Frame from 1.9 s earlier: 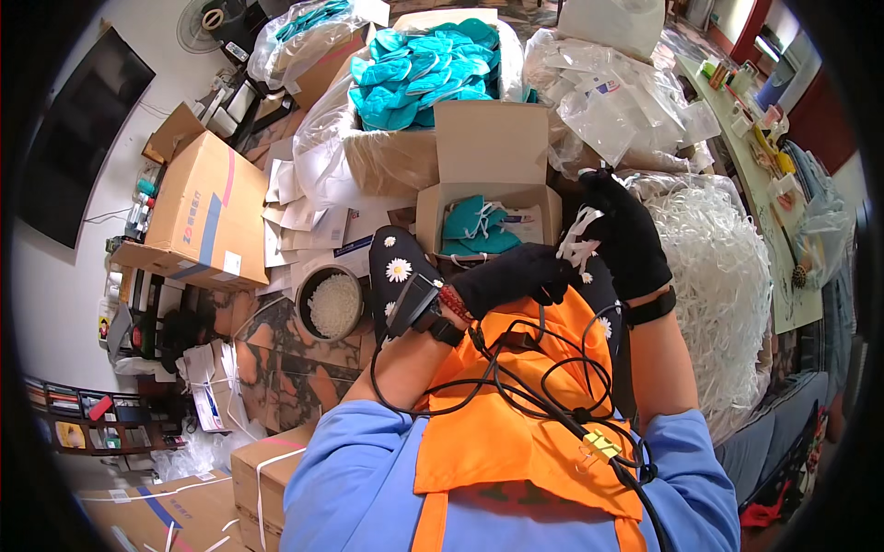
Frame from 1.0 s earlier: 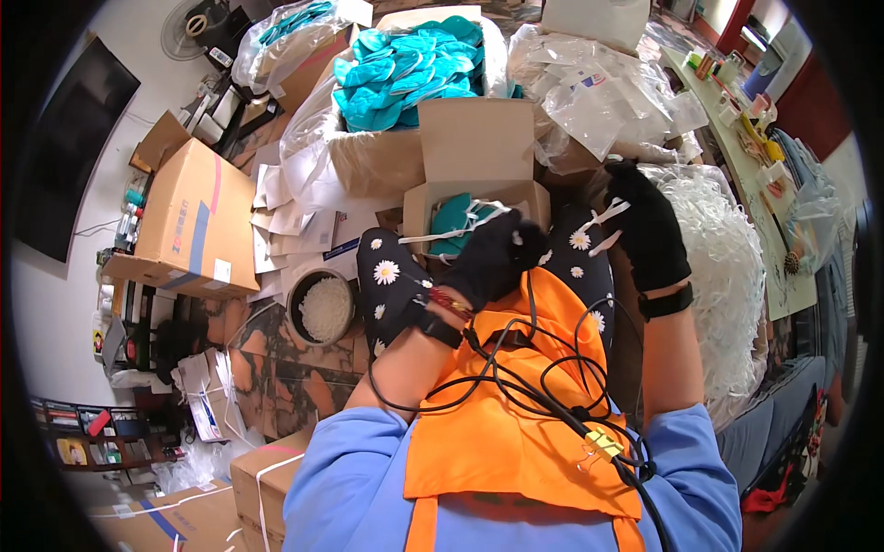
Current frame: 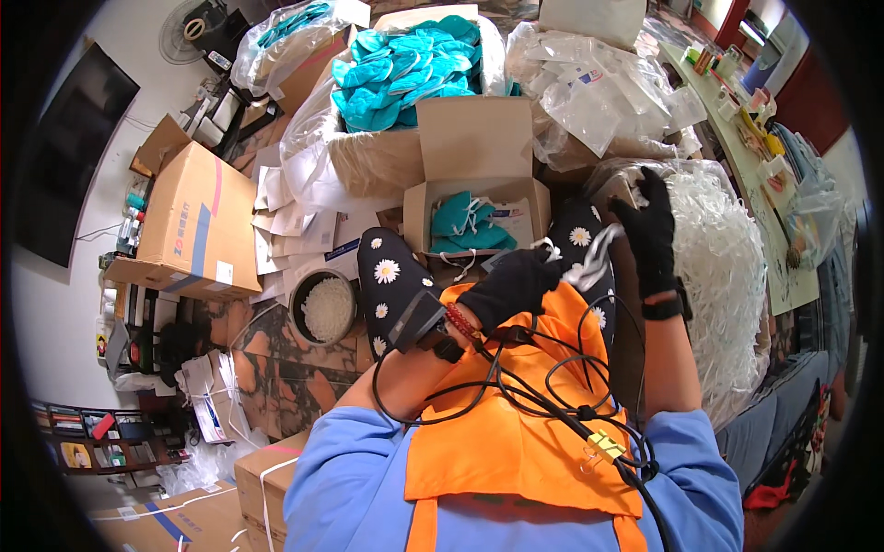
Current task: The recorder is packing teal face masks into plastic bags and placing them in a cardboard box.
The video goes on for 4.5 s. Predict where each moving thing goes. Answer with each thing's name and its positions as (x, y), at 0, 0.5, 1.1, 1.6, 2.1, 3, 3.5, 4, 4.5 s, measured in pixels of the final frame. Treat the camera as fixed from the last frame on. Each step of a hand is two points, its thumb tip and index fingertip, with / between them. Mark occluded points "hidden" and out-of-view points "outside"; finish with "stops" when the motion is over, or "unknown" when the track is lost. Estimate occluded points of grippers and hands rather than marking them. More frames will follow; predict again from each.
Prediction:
bunch of white elastic straps: (587, 262) (556, 332) (589, 344) (547, 294) (619, 461) (535, 274) (535, 289) (546, 267) (530, 277)
left hand: (556, 290)/(559, 269) (539, 277)/(529, 276) (535, 303)/(540, 285) (550, 290)/(559, 284) (544, 423)/(528, 430) (457, 294)/(463, 286) (515, 283)/(529, 279) (498, 291)/(506, 269) (532, 289)/(534, 263)
right hand: (618, 201)/(643, 170) (522, 305)/(514, 284) (540, 287)/(534, 306) (547, 301)/(532, 296) (603, 496)/(591, 468) (570, 194)/(555, 210) (549, 214)/(540, 247) (572, 206)/(565, 235) (545, 215)/(545, 235)

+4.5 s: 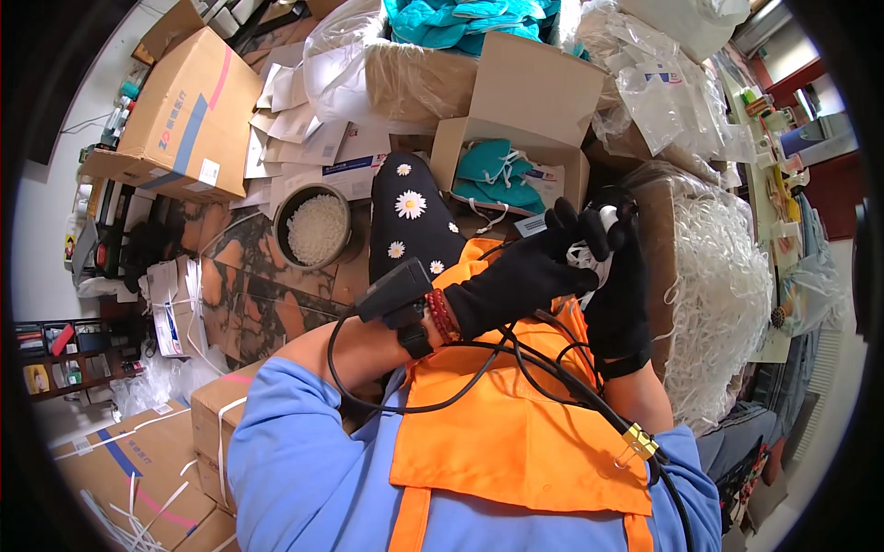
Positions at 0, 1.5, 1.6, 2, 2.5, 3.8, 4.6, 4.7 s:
bunch of white elastic straps: (590, 262) (579, 289) (576, 294) (580, 320) hidden hidden hidden hidden
stack of teal face masks: (495, 179) (495, 179) (495, 179) (495, 179) (495, 179) (495, 179) (514, 176) (515, 175)
left hand: (589, 276)/(591, 247) (547, 291)/(560, 283) (539, 296)/(553, 289) (501, 331)/(509, 324) (288, 235)/(288, 233) (429, 165)/(434, 162) (490, 158)/(488, 151) (495, 158)/(495, 155)
right hand: (629, 205)/(622, 226) (616, 226)/(595, 235) (614, 230)/(591, 237) (635, 244)/(615, 260) (795, 285)/(802, 265) (563, 177)/(557, 166) (544, 172)/(536, 162) (544, 174)/(535, 163)

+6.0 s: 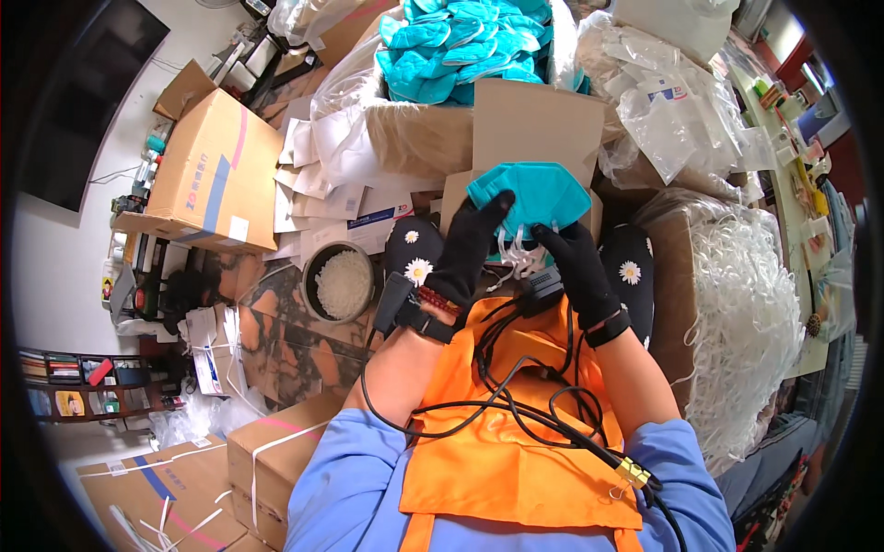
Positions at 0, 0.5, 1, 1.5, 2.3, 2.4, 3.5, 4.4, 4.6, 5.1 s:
stack of teal face masks: (529, 197) (530, 208) (534, 225) (537, 205) (588, 269) (599, 233) (544, 213) (518, 110) (489, 31) hidden
bunch of white elastic straps: (521, 257) (560, 318) (578, 274) (532, 307) (640, 264) (654, 258) (571, 323) (641, 292) (612, 275) (623, 270)
left hand: (509, 198)/(515, 194) (523, 233)/(525, 222) (545, 259)/(541, 246) (553, 249)/(555, 247) (587, 319)/(592, 317) (594, 268)/(589, 302) (551, 246)/(548, 240) (545, 144)/(543, 146) (511, 29)/(523, 44) (594, 281)/(605, 266)
right hand: (540, 228)/(536, 213) (565, 236)/(551, 248) (595, 227)/(588, 216) (563, 246)/(555, 251) (726, 221)/(713, 211) (686, 236)/(673, 232) (578, 281)/(564, 280) (642, 275)/(642, 265) (613, 267)/(601, 267) (656, 217)/(636, 219)

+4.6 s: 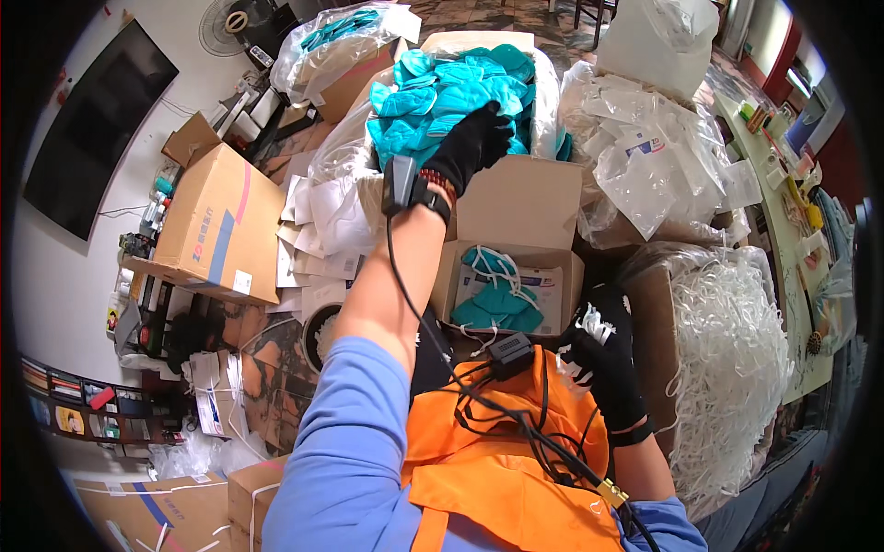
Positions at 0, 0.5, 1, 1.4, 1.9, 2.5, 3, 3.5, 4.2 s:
bunch of white elastic straps: (584, 341) (595, 336) (604, 352) (610, 341) (605, 343) (608, 354) (567, 340) (558, 398) outside
left hand: (489, 101)/(502, 116) (568, 346)/(580, 332) (568, 381)/(576, 381) (571, 375)/(564, 370) (589, 352)/(591, 342) (583, 379)/(592, 361) (576, 378)/(585, 359) (543, 404)/(542, 390) (504, 518)/(500, 512)
right hand: (585, 333)/(574, 334) (627, 284)/(608, 287) (647, 289)/(626, 288) (656, 295)/(635, 279) (621, 319)/(623, 283) (651, 293)/(635, 280) (586, 366)/(611, 293) (545, 416)/(542, 418) outside

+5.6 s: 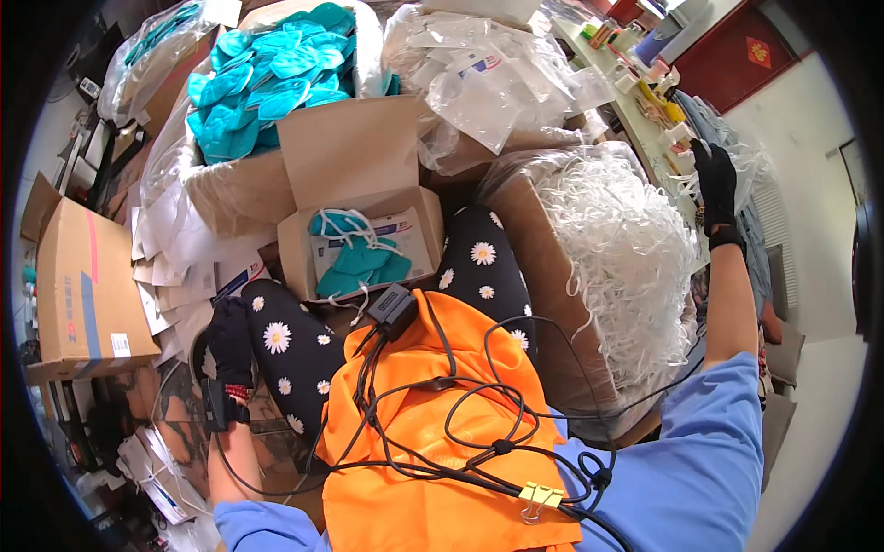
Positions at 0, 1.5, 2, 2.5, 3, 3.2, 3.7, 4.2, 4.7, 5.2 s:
stack of teal face masks: (358, 257) (339, 246) (357, 246) (360, 221) (378, 211) (369, 223) (369, 217) (476, 301) (435, 266) (393, 240)
bunch of white elastic straps: hidden hidden hidden (364, 268) (395, 286) (402, 290) (391, 294) (421, 327) (458, 366) (440, 308)
left hand: (238, 308)/(239, 303) (326, 264)/(315, 260) (337, 268)/(330, 250) (334, 213)/(330, 205) (335, 208)/(349, 187) (367, 237)/(377, 221) (384, 255)/(383, 248) (464, 311)/(459, 292) (433, 281)/(463, 294) (409, 254)/(410, 249)
right hand: (692, 141)/(705, 142) (374, 251)/(367, 246) (407, 210)/(403, 203) (421, 175)/(400, 164) (418, 235)/(410, 225) (422, 239)/(410, 228) (401, 266)/(406, 287) (545, 180)/(544, 165) (450, 244)/(441, 234) (437, 244)/(431, 256)

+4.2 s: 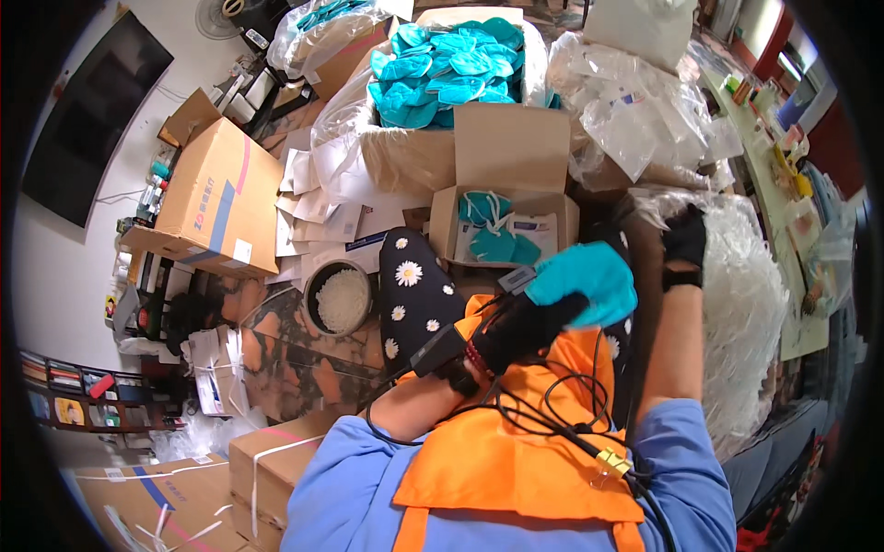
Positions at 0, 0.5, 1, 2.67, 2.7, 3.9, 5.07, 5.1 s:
stack of teal face masks: (586, 284) (561, 237) (534, 215) hidden hidden hidden hidden hidden
bunch of white elastic straps: (536, 294) (554, 330) (556, 286) (582, 239) (582, 241) (601, 233) (517, 229) (508, 236)
left hand: (574, 293)/(574, 278) (557, 252)/(577, 272) (543, 233)/(545, 231) (575, 201)/(600, 213) (575, 207)/(605, 221) (551, 287)/(554, 269) (542, 265)/(540, 270) (544, 265)/(542, 268)
right hand: (667, 213)/(669, 200) (578, 235)/(573, 227) (568, 230)/(560, 241) (606, 207)/(592, 206) (612, 203)/(598, 199) (636, 225)/(631, 190) (691, 196)/(675, 175) (691, 195)/(674, 174)

